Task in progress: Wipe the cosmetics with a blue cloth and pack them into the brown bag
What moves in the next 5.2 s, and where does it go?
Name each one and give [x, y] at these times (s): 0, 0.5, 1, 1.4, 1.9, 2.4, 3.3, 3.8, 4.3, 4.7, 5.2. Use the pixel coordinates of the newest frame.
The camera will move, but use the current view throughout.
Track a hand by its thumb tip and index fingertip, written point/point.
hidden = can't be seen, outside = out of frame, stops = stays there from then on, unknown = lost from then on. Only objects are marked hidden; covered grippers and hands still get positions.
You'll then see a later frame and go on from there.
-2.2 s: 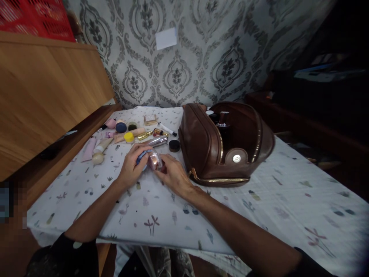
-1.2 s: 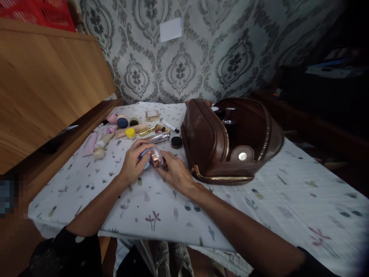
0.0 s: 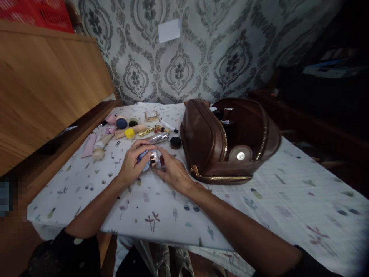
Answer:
blue cloth: [144, 158] [145, 158] [145, 158] [146, 160] [141, 159] [147, 163] [144, 161] [147, 168] stops
small round jar with pink lid: [156, 158] [157, 161] [156, 159] [162, 153] [158, 148] [166, 148] [157, 158] [159, 156] [158, 151] [158, 156] [158, 157]
left hand: [150, 152]/[157, 149] [151, 153]/[156, 146] [150, 153]/[155, 150] [152, 156]/[158, 153] [149, 153]/[153, 150] [153, 159]/[159, 158] [151, 155]/[153, 150] [161, 166]/[161, 141] [156, 157]/[156, 140] [161, 166]/[157, 141] [161, 168]/[157, 143]
right hand: [156, 170]/[154, 147] [155, 170]/[153, 144] [156, 169]/[154, 146] [157, 158]/[163, 144] [166, 145]/[162, 149] [172, 139]/[161, 149] [158, 151]/[153, 153] [162, 147]/[155, 155] [155, 156]/[156, 144] [162, 147]/[155, 152] [163, 144]/[154, 156]

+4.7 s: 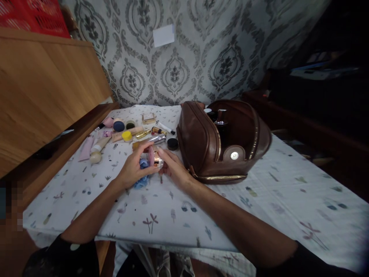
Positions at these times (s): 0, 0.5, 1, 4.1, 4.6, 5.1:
left hand: [158, 167]/[153, 143] [159, 169]/[154, 145] [153, 167]/[153, 145] [180, 176]/[183, 175] stops
right hand: [158, 149]/[152, 153] [159, 146]/[152, 158] [150, 163]/[155, 162] unknown

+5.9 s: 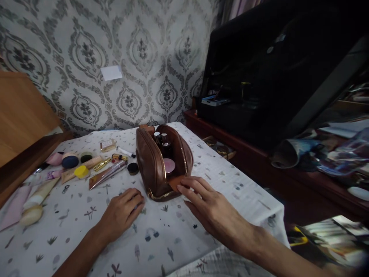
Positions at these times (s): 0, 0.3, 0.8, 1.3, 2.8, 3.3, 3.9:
blue cloth: hidden [135, 206] [133, 207] hidden [117, 206] [116, 206] [109, 200]
left hand: [142, 203]/[144, 203] [142, 202]/[144, 203] [142, 200]/[143, 202] [141, 202]/[143, 203] [120, 181]/[123, 178] [119, 178]/[122, 181] [111, 176]/[111, 172]
right hand: [191, 198]/[173, 189] [189, 201]/[176, 189] [190, 202]/[176, 188] [171, 217]/[155, 214] [114, 198]/[120, 181] [115, 198]/[119, 182] [115, 201]/[117, 196]

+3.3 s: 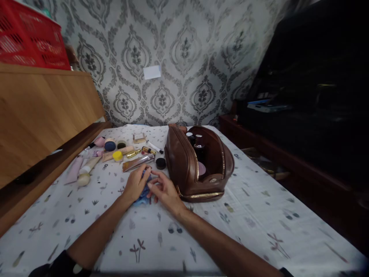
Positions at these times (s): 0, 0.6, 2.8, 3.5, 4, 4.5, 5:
blue cloth: [144, 192] [137, 185] [131, 149] [132, 153] [129, 158] [135, 175] [136, 175]
rectangular gold glitter compact: [139, 138] [139, 138] [141, 138] [145, 144] [148, 142] [149, 159] [148, 166]
left hand: [150, 168]/[151, 172] [141, 165]/[141, 162] [143, 140]/[138, 136] [146, 141]/[143, 143] [148, 145]/[145, 138] [148, 159]/[145, 158] [148, 171]/[145, 159]
right hand: [147, 184]/[149, 172] [145, 188]/[146, 184] [146, 192]/[140, 192] [145, 193]/[138, 193] [145, 192]/[139, 193] [146, 191]/[141, 193] [150, 187]/[145, 184]

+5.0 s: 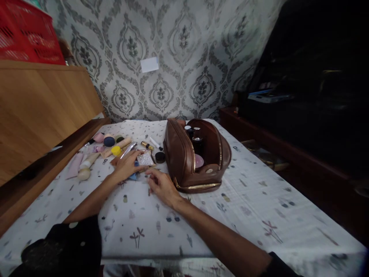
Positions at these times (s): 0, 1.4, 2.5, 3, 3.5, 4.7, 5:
blue cloth: [135, 169] [145, 168] [135, 167] [131, 162] [128, 163] [128, 165] [130, 167]
rectangular gold glitter compact: [146, 160] [150, 170] [143, 177] [139, 174] [140, 170] [142, 173] [142, 172]
left hand: [147, 165]/[144, 153] [145, 170]/[150, 161] [136, 164]/[140, 161] [129, 159]/[134, 158] [129, 157]/[134, 159] [134, 161]/[135, 159] [137, 165]/[138, 162]
right hand: [149, 180]/[144, 177] [150, 178]/[149, 160] [148, 183]/[149, 183] [146, 181]/[146, 180] [141, 178]/[145, 177] [145, 181]/[147, 181] [145, 179]/[144, 177]

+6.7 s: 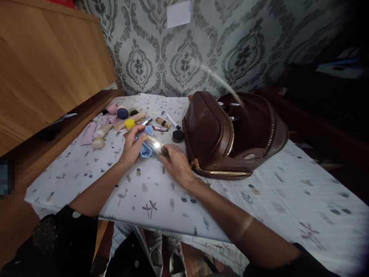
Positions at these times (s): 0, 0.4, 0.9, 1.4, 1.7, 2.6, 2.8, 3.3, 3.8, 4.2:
blue cloth: [145, 146] [146, 151] [142, 149] [134, 145] [143, 148] [145, 151] [145, 151] [145, 146] [148, 150] [150, 154]
rectangular gold glitter compact: [155, 145] [155, 145] [156, 144] [154, 150] [155, 152] [156, 152] [157, 152] [157, 150] [160, 152] [160, 151]
left hand: [146, 132]/[147, 129] [147, 130]/[148, 141] [146, 133]/[146, 135] [129, 121]/[131, 135] [142, 128]/[143, 138] [153, 137]/[151, 139] [152, 137]/[149, 139] [151, 137]/[150, 139] [155, 143]/[156, 143] [154, 143]/[155, 144]
right hand: [161, 156]/[159, 152] [160, 156]/[161, 154] [162, 153]/[162, 150] [157, 156]/[154, 148] [157, 157]/[155, 146] [157, 157]/[156, 149] [159, 158]/[160, 153] [158, 156]/[159, 155] [157, 157]/[157, 151] [160, 156]/[156, 145]

